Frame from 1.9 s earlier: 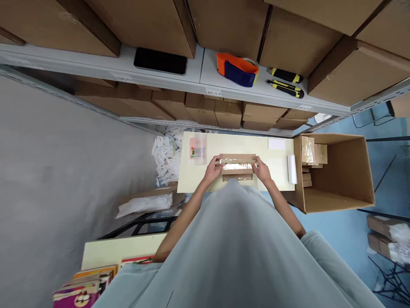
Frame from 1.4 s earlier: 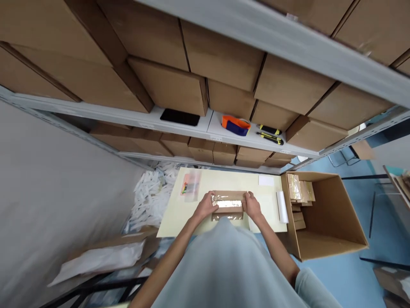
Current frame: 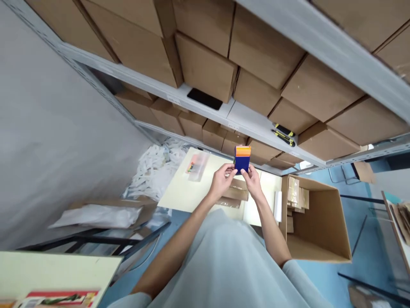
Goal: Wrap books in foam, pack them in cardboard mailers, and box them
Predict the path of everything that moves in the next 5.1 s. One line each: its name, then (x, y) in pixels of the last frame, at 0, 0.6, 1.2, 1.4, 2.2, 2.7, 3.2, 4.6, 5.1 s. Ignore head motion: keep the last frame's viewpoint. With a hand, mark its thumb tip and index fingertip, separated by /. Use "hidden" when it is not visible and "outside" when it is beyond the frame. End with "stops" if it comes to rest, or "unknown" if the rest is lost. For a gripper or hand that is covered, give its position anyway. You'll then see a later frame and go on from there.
small cardboard mailer box: (234, 193) (234, 193) (234, 193) (234, 193) (234, 193) (234, 193) (232, 182) (245, 188) (245, 189)
orange and blue tape dispenser: (242, 158) (238, 189) (232, 198) (234, 203) (243, 190) (240, 190) (242, 190) (264, 195) (262, 195)
left hand: (237, 169)/(236, 167) (235, 173)/(234, 173) (228, 183)/(225, 186) (220, 187)/(218, 190) (204, 183)/(204, 184) (213, 181)/(213, 184) (235, 197)/(230, 173) (238, 197)/(229, 174) (240, 200)/(231, 174)
right hand: (241, 169)/(240, 166) (234, 198)/(233, 193) (230, 204)/(230, 207) (234, 207)/(237, 214) (242, 192)/(249, 195) (238, 191)/(248, 195) (239, 192)/(247, 196) (261, 198)/(266, 198) (261, 196)/(262, 199)

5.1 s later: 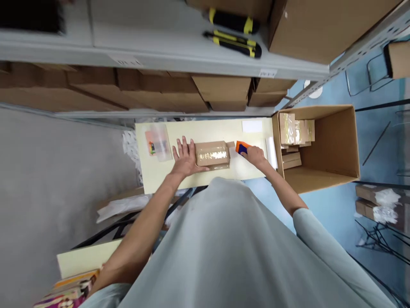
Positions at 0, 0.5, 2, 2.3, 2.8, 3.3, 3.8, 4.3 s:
small cardboard mailer box: (211, 155) (194, 164) (203, 156) (199, 157) (200, 150) (199, 151) (196, 156) (195, 150)
orange and blue tape dispenser: (244, 150) (166, 24) (153, 18) stops
left hand: (215, 166)/(194, 139) (198, 100)/(183, 51) unknown
right hand: (241, 153)/(245, 155) (181, 54)/(182, 48) (225, 148)/(227, 142) (224, 147)/(225, 145) (226, 162)/(223, 159) (217, 146)/(222, 145) (221, 159)/(227, 154) (210, 144)/(206, 137)

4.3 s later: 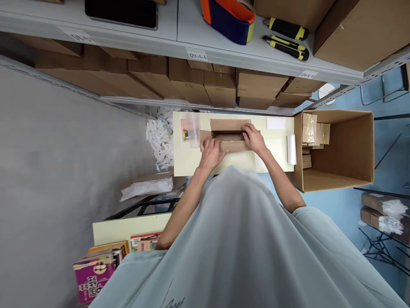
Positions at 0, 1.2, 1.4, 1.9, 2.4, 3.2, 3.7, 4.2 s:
foam-wrapped pink book: (190, 129) (190, 129) (190, 129) (189, 128) (187, 130) (227, 140) (233, 145) (233, 148)
left hand: (225, 150)/(223, 142) (216, 154)/(220, 149) (191, 144)/(192, 138) (184, 136)/(184, 136) (177, 135)/(179, 136) (219, 134)/(221, 137) (225, 143)/(229, 145) (224, 146)/(228, 145)
right hand: (244, 133)/(239, 127) (235, 132)/(233, 129) (202, 134)/(202, 132) (188, 143)/(190, 135) (180, 146)/(181, 138) (235, 135)/(231, 133) (238, 146)/(238, 146) unknown

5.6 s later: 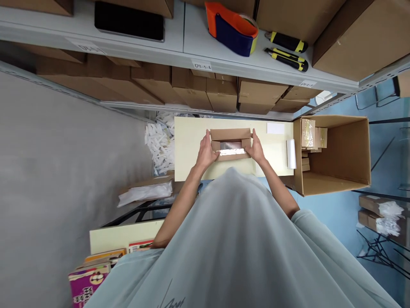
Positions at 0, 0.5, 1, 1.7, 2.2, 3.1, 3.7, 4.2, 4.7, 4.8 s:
orange and blue tape dispenser: (232, 30) (232, 30) (232, 30) (227, 19) (229, 91) (232, 149) (235, 162) (240, 147) (236, 146) (236, 146)
left hand: (221, 151)/(209, 129) (219, 153)/(220, 150) (218, 147)/(219, 147) (226, 67)/(230, 67) (222, 114)/(220, 112) (214, 142)/(218, 140) (214, 148)/(214, 149) (206, 146)/(205, 148) (207, 147)/(209, 148) (209, 147)/(210, 147)
right hand: (242, 144)/(251, 129) (248, 150)/(246, 148) (245, 144)/(245, 143) (234, 41)/(235, 26) (228, 113)/(229, 106) (236, 161)/(238, 152) (231, 170)/(244, 168) (236, 154)/(250, 153) (233, 151)/(246, 151) (232, 152)/(245, 151)

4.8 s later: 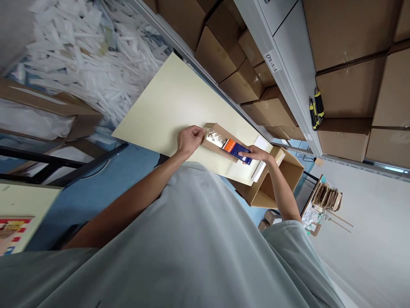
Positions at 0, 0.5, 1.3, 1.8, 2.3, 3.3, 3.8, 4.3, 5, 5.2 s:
small cardboard mailer box: (222, 141) (224, 142) (225, 147) (228, 147) (229, 147) (237, 153) (228, 146) (229, 146) (232, 135) (227, 133)
orange and blue tape dispenser: (238, 151) (237, 152) (264, 166) (248, 158) hidden (301, 70) stops
left hand: (204, 131)/(203, 131) (226, 162)/(232, 129) (224, 156)/(228, 129) (227, 158)/(228, 129) (225, 159)/(228, 129) (278, 124)/(290, 101) (218, 125)/(212, 112) (222, 138)/(214, 134) (207, 135)/(210, 130) (199, 136)/(204, 132)
right hand: (237, 156)/(242, 159) (236, 158)/(242, 159) (267, 172)/(268, 175) (247, 163)/(252, 164) unknown

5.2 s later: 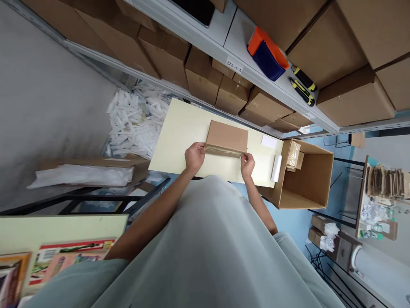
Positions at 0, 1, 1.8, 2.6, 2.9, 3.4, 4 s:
small cardboard mailer box: (227, 139) (215, 140) stops
orange and blue tape dispenser: (268, 54) (250, 62) (221, 142) (229, 168) (236, 177) (248, 182) (249, 167)
left hand: (203, 149)/(207, 144) (234, 106)/(237, 99) (208, 153)/(212, 148) (214, 162)/(217, 162) (226, 173)/(225, 173) (216, 177)/(216, 177) (218, 159)/(216, 161)
right hand: (243, 156)/(242, 154) (254, 82)/(255, 76) (214, 154)/(218, 144) (229, 178)/(232, 171) (240, 185)/(240, 180) (251, 191)/(256, 187) (248, 174)/(252, 171)

